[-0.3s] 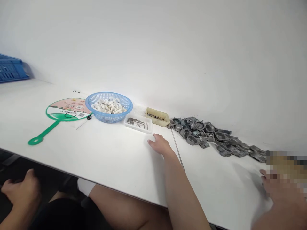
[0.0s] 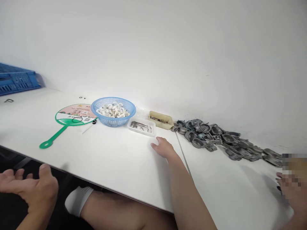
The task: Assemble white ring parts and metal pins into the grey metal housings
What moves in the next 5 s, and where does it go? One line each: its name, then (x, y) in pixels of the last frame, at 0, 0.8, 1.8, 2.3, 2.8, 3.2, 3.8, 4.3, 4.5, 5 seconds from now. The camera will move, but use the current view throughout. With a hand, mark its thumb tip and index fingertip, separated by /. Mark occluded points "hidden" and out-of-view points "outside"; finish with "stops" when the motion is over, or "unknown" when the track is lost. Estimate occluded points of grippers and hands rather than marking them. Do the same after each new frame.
left hand: (48, 165)/(8, 171) (108, 132)/(107, 130) (156, 130)/(155, 127) (137, 139)/(139, 139) (139, 140)/(139, 141) (138, 139)/(138, 141) (138, 139)/(138, 140) (138, 140)/(138, 141) stops

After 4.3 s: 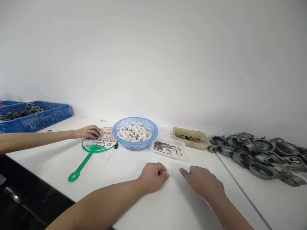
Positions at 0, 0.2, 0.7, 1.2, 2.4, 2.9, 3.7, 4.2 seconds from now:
left hand: (166, 173)/(166, 173) (166, 174)/(166, 175) (165, 175)/(166, 176) (165, 175)/(166, 177) (163, 175)/(163, 175) (161, 176)/(160, 176) stops
right hand: (183, 167)/(191, 180) (184, 168)/(191, 180) (184, 170)/(191, 181) (188, 168)/(194, 178) (207, 166)/(206, 167) (223, 172)/(220, 171) outside unknown

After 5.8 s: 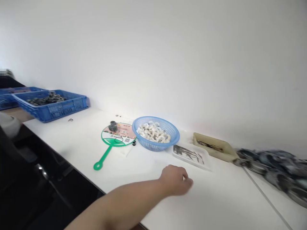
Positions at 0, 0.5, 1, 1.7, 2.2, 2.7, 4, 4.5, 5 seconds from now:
grey metal housing: (113, 127) (115, 124) (140, 164) (179, 184) (178, 183) (176, 186) (175, 183) stops
left hand: (190, 181)/(186, 181) (120, 127)/(117, 119) (138, 149)/(136, 151) (174, 175)/(180, 184) (175, 172)/(174, 183) (177, 166)/(178, 177) (154, 133)/(149, 124) (148, 142)/(148, 140) (148, 138)/(149, 137)

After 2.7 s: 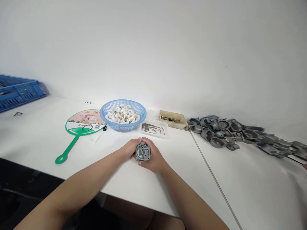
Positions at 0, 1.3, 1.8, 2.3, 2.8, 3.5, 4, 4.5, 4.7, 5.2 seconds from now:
white ring part: hidden hidden hidden hidden (135, 122) (142, 143) (142, 143) (142, 143) (142, 143) (141, 146)
left hand: (143, 137)/(144, 145) (119, 111)/(115, 103) (121, 122)/(122, 120) (121, 118)/(122, 116) (136, 123)/(136, 118) (140, 146)/(145, 139) (140, 144)/(140, 135) (140, 146)/(141, 143) (140, 147)/(141, 144) (143, 151)/(143, 140)

